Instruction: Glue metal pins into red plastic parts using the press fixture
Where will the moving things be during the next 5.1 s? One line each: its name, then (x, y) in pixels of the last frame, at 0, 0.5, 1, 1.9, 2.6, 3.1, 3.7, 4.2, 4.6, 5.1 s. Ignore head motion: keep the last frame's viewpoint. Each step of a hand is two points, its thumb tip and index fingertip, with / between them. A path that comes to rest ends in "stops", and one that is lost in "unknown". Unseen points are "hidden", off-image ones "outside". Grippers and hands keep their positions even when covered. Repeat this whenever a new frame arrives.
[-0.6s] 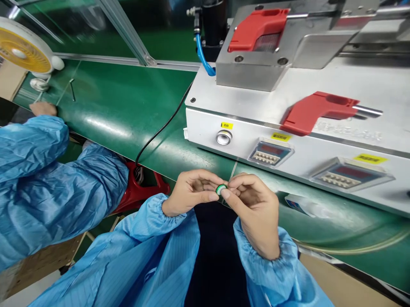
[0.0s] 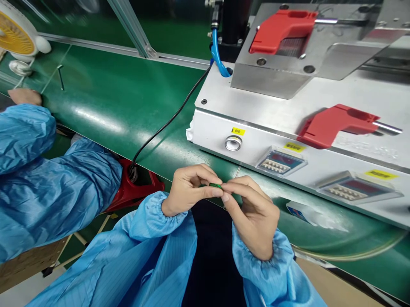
green button cap: (216, 186) (230, 153) (238, 149) (236, 147) stops
left hand: (227, 195)/(219, 183) (226, 154)/(225, 152) (234, 149)/(234, 148) (230, 147)/(237, 139) (235, 140)/(235, 138) (238, 140)/(234, 139) (238, 139)/(233, 139) (236, 141)/(235, 139) (240, 138)/(235, 139) (240, 137)/(233, 140)
right hand: (222, 189)/(218, 188) (224, 167)/(227, 148) (223, 171)/(233, 148) (222, 171)/(238, 142) (217, 170)/(236, 143) (219, 170)/(242, 146) (215, 170)/(234, 148) (217, 168)/(240, 145) (217, 169)/(243, 147) (214, 170)/(239, 148)

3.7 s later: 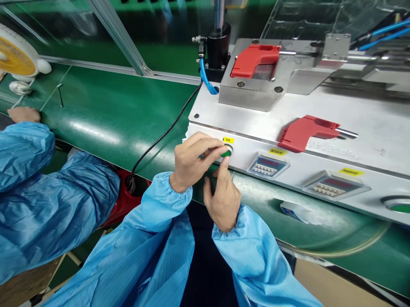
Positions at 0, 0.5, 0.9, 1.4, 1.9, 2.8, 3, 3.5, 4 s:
red plastic part with metal pin: (305, 130) (305, 130) (305, 130) (305, 130) (305, 130) (305, 130) (305, 130) (326, 132) (275, 48)
left hand: (228, 147)/(223, 148) (226, 149)/(225, 147) (228, 147)/(225, 147) (229, 146)/(224, 148) (227, 147)/(227, 147) (228, 146)/(224, 148) (227, 147)/(225, 146) (318, 143)/(327, 123) (263, 56)/(269, 39)
right hand: (210, 176)/(225, 155) (212, 174)/(230, 153) (211, 175)/(233, 154) (209, 176)/(229, 155) (211, 175)/(233, 154) (209, 174)/(227, 154) (209, 174)/(227, 154) (214, 191)/(208, 185) (214, 192)/(208, 185)

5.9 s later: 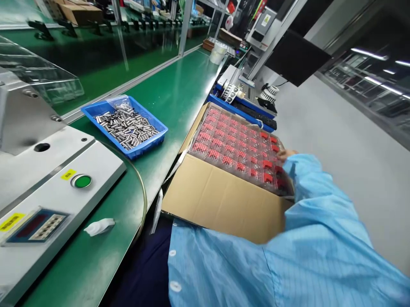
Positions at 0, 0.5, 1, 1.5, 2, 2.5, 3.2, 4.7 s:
red plastic part: hidden hidden (140, 238) outside outside outside outside outside
white glue bottle: (100, 227) (100, 227) (100, 227) (100, 227) (80, 253) (76, 258) (70, 261) (40, 264)

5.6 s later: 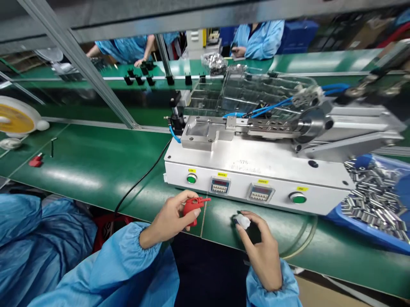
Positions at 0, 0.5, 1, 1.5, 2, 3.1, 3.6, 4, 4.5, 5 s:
red plastic part: (193, 207) (187, 214) (177, 218) (174, 178) (193, 108) (199, 128) (194, 127) stops
metal pin: hidden hidden (397, 197) (230, 116) (215, 119) hidden hidden hidden hidden hidden
left hand: (201, 210)/(198, 202) (193, 215)/(193, 209) (183, 216)/(186, 210) (171, 178)/(177, 167) (190, 112)/(189, 105) (198, 131)/(198, 130) (189, 177)/(194, 177) (172, 174)/(172, 175) (190, 175)/(189, 174) (189, 174)/(189, 176)
right hand: (237, 221)/(239, 215) (366, 214)/(365, 220) (375, 186)/(390, 198) (234, 120)/(227, 119) (218, 119)/(213, 124) (306, 200)/(293, 193) (301, 196)/(299, 194) unknown

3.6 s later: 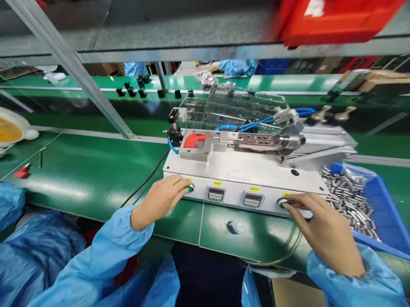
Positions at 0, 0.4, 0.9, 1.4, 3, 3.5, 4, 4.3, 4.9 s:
red plastic part: hidden hidden hidden hidden hidden hidden (256, 274) (187, 232) (195, 226)
left hand: (187, 187)/(191, 187) (171, 185)/(171, 186) (188, 186)/(187, 185) (187, 184)/(187, 186) unknown

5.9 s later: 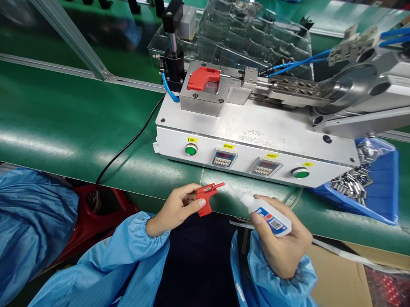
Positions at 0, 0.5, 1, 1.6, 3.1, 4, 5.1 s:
red plastic part: (202, 78) (202, 78) (202, 78) (202, 78) (202, 78) (202, 78) (255, 117)
red plastic part: (206, 198) (207, 199) (202, 192) (199, 192) (188, 185) (192, 187) (182, 170)
white glue bottle: (269, 217) (263, 213) (246, 198) (243, 199) (250, 197) stops
metal pin: hidden hidden hidden hidden (233, 56) (235, 70) hidden
left hand: (209, 199)/(211, 194) (209, 202)/(212, 196) (204, 195)/(207, 189) (199, 193)/(198, 183) (190, 185)/(193, 175) (194, 190)/(197, 177) (186, 169)/(189, 160)
right hand: (250, 205)/(251, 200) (246, 198)/(245, 200) (241, 200)/(242, 193) (253, 209)/(250, 194) (245, 58)/(245, 59) (243, 67)/(234, 76) (277, 121)/(269, 116)

